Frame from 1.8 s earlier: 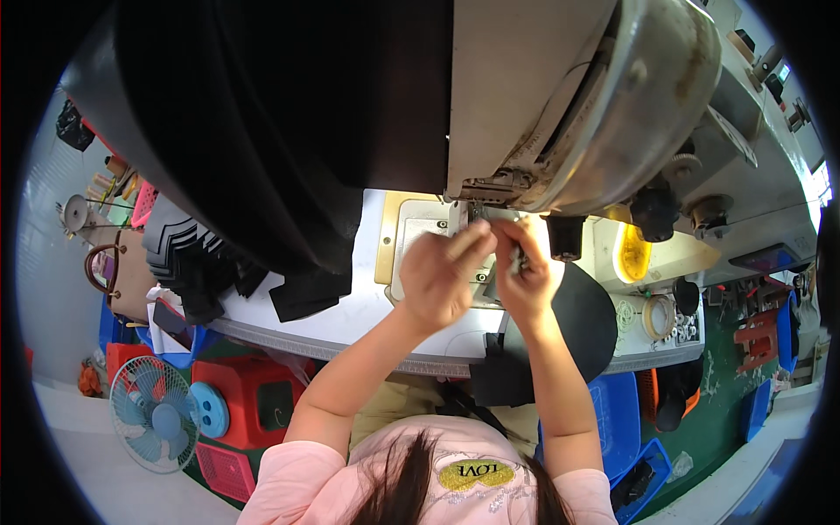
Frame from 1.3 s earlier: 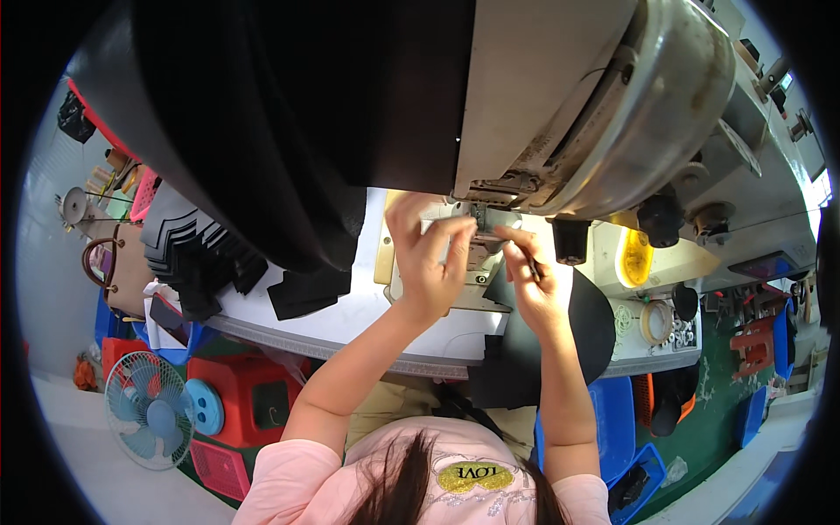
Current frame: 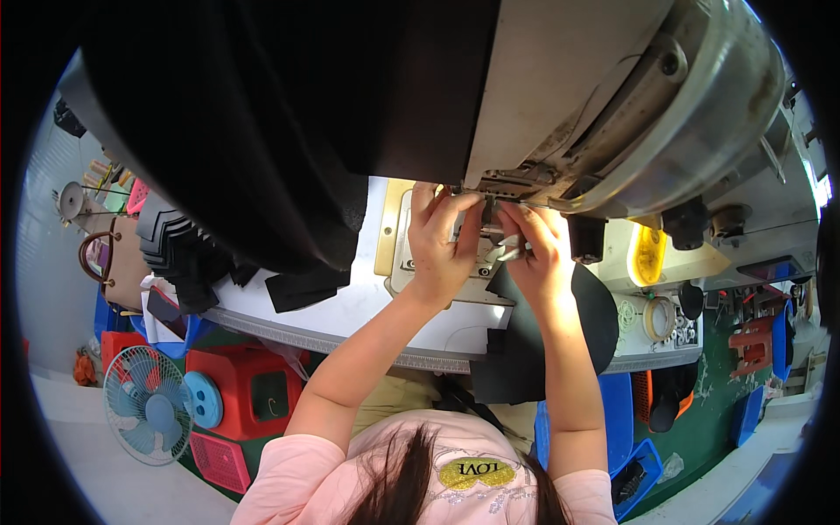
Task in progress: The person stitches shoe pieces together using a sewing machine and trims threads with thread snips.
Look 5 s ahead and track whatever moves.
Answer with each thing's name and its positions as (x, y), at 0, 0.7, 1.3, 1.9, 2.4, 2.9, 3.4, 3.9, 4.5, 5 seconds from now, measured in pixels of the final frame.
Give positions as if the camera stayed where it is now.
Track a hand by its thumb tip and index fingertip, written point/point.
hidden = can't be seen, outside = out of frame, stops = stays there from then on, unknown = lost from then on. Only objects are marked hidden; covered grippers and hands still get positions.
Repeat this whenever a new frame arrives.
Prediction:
metal thread snips: (509, 249) (535, 264) (551, 274) hidden hidden hidden hidden hidden (690, 335) (494, 301)
large black shoe upper: (558, 328) (558, 328) (539, 326) (547, 301) (534, 293) (533, 295) (535, 292) (532, 284) (546, 269) (551, 259)
small black heel piece: (306, 287) (306, 287) (321, 271) (308, 290) (443, 253) stops
left hand: (474, 205)/(477, 197) (418, 261)/(419, 238) (329, 281)/(321, 251) (329, 249)/(324, 239) (467, 231)/(464, 213) (465, 226)/(460, 214) (466, 228)/(464, 212) (467, 220)/(466, 214) (471, 208)/(472, 194) (471, 220)/(475, 196)
right hand: (507, 217)/(507, 203) (561, 234)/(568, 237) (544, 282)/(554, 276) (528, 239)/(530, 230) (558, 244)/(532, 233) (554, 246)/(565, 217) (531, 246)/(539, 226) (544, 242)/(551, 245) (693, 315)/(692, 298) (489, 271)/(494, 248)

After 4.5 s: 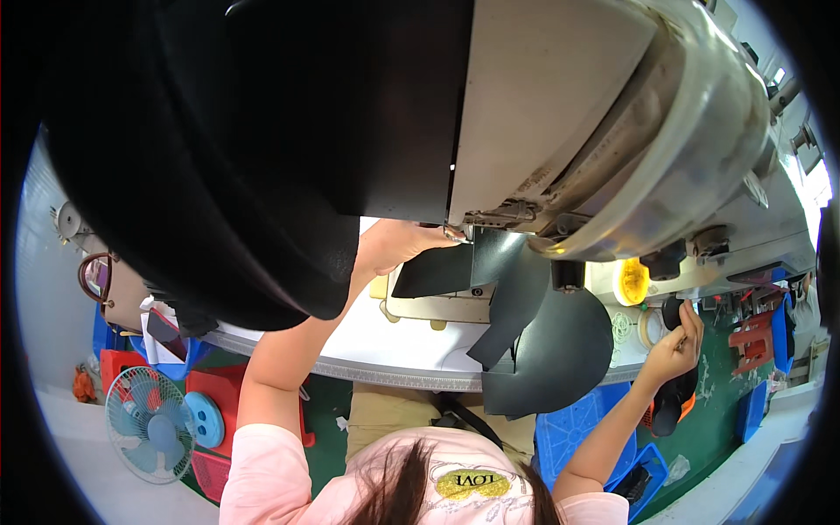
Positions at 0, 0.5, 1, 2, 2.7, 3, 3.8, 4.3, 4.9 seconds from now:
metal thread snips: (684, 343) (484, 323) (494, 325) (497, 301) (501, 266) (493, 351) (489, 273) (490, 321) (492, 321)
large black shoe upper: (528, 299) (529, 283) (522, 267) (519, 291) (517, 289) (519, 268) (496, 294) (497, 275) (497, 273)
small black heel piece: (434, 272) (432, 276) (446, 264) (452, 250) (453, 241) (437, 240) (449, 278) (448, 270) (449, 269)
left hand: (458, 233)/(459, 219) (459, 245)/(462, 220) (447, 281)/(447, 278) (454, 274)/(458, 259) (451, 250)/(448, 243) (430, 262)/(442, 254) (452, 251)/(452, 228) (454, 235)/(450, 218) (447, 226)/(440, 212)
right hand: (686, 323)/(684, 306) (478, 294)/(482, 272) (501, 295)/(492, 276) (512, 279)/(491, 255) (518, 261)/(499, 235) (501, 334)/(483, 307) (487, 262)/(491, 254) (499, 294)/(488, 268) (501, 299)/(491, 264)

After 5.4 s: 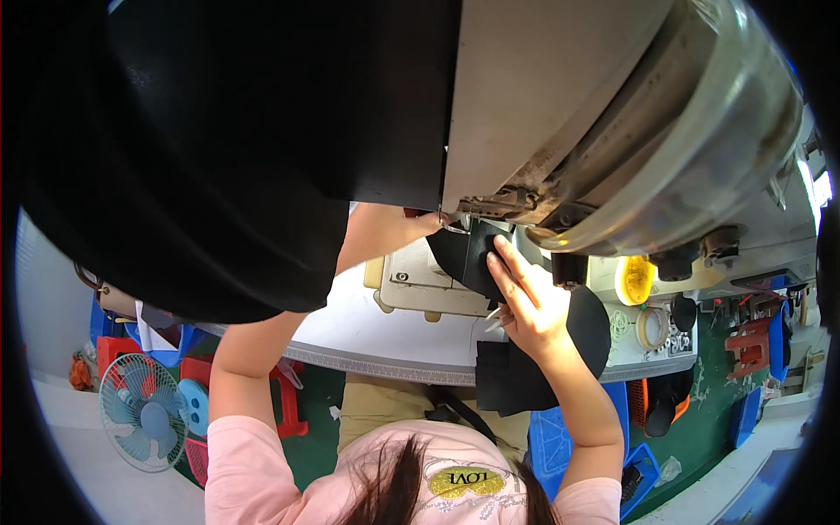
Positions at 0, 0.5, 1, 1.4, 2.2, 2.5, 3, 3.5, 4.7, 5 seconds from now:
metal thread snips: (499, 318) (504, 327) (509, 296) (531, 264) (545, 279) (546, 282) (549, 290) (641, 388) (569, 301) (534, 264)
large black shoe upper: (491, 259) (495, 249) (483, 237) (429, 205) (135, 75) hidden hidden hidden hidden hidden
small black heel piece: (448, 252) (436, 237) (448, 232) hidden hidden hidden hidden hidden hidden hidden
large black shoe upper: (538, 357) (538, 357) (538, 357) (538, 357) (538, 357) (538, 357) (538, 357) (552, 385) (513, 356) (510, 335)
small black heel piece: hidden hidden hidden hidden (279, 307) (279, 307) (279, 307) (279, 307) (292, 296) (296, 295)
left hand: (439, 224)/(438, 207) (435, 271)/(440, 275) (442, 259)/(449, 246) (436, 228)/(441, 211) (160, 82)/(191, 61) unknown
right hand: (505, 301)/(489, 256) (506, 312)/(489, 271) (522, 265)/(491, 242) (526, 247)/(524, 233) (532, 287)/(540, 274) (541, 281)/(547, 276) (548, 289)/(548, 284) (626, 349)/(628, 340) (561, 292)/(545, 273) (524, 257)/(521, 245)

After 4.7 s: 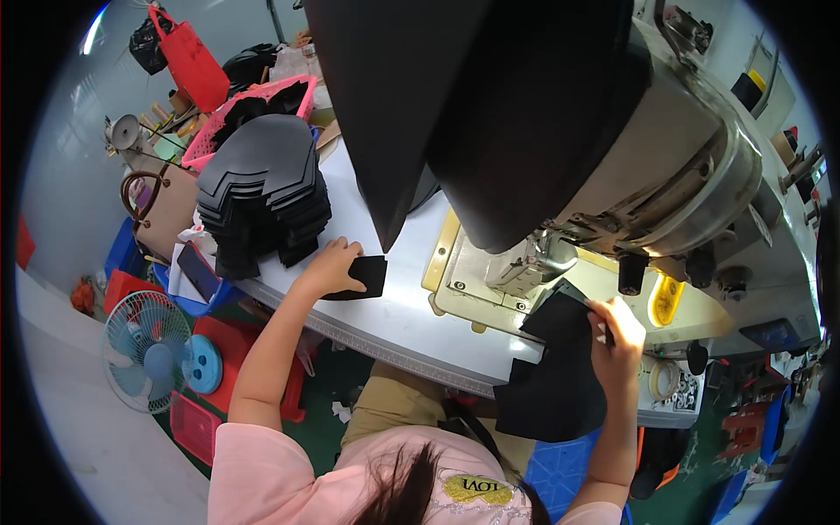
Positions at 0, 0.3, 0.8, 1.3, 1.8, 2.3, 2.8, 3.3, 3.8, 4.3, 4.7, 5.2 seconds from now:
metal thread snips: (606, 331) (580, 297) hidden hidden hidden (539, 331) (544, 338) (551, 308) (540, 349) (554, 312) (551, 305) (537, 328)
large black shoe upper: (562, 361) (552, 351) (562, 342) (554, 337) (551, 337) (557, 314) (567, 295) (560, 303) (568, 287) (544, 305) (543, 299) (552, 286)
small black heel piece: (357, 277) (361, 278) (502, 279) (522, 266) (515, 266) (529, 262) (533, 248) (545, 241) (527, 237) (516, 241) (537, 264) (541, 259)
left hand: (364, 282)/(360, 254) (364, 275)/(361, 259) (493, 266)/(488, 262) (521, 252)/(518, 242) (523, 252)/(522, 243) (502, 271)/(502, 244) (504, 285)/(507, 286) (512, 274)/(516, 267) (500, 265)/(507, 257) (470, 274)/(482, 269) (520, 250)/(526, 232) (528, 247)/(527, 230)
right hand: (600, 323)/(592, 303) (572, 290)/(573, 279) (592, 271)/(584, 267) (571, 293)/(579, 281) (570, 288)/(576, 294) (516, 313)/(541, 276) (550, 309)/(548, 290) (563, 286)/(552, 267) (542, 331)/(534, 302) (561, 301)/(555, 284) (544, 290)/(552, 265) (547, 310)/(547, 274)

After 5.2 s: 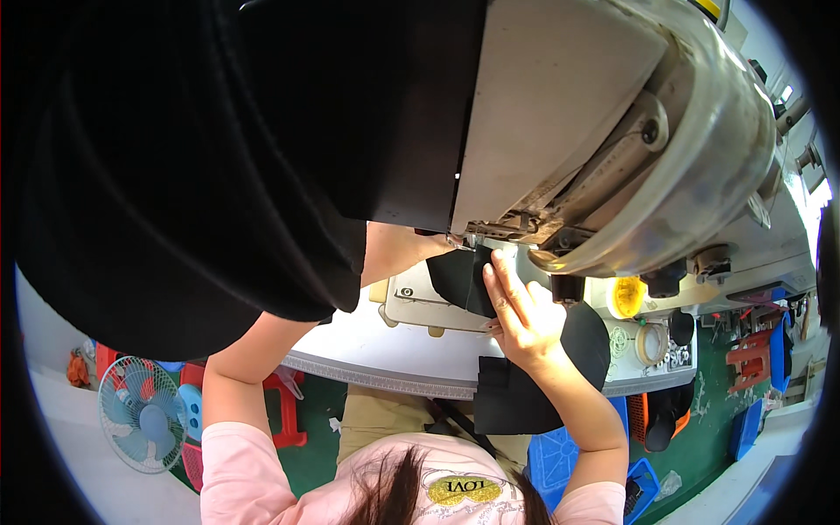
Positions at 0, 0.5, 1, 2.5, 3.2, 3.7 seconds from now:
metal thread snips: (492, 328) (490, 331) (498, 324) (545, 273) (552, 307) (550, 304)
large black shoe upper: (499, 282) (496, 277) (494, 274) (506, 243) hidden hidden
small black heel piece: (450, 278) (450, 275) (452, 272) (440, 236) hidden hidden
left hand: (463, 244)/(460, 223) (460, 240)/(459, 225) (450, 237)/(447, 223) (432, 230)/(433, 209) (210, 56)/(230, 47) unknown
right hand: (502, 305)/(491, 268) (485, 307)/(490, 269) (508, 307)/(494, 271) (555, 272)/(552, 262) (539, 317)/(552, 305) (536, 315)/(551, 301)

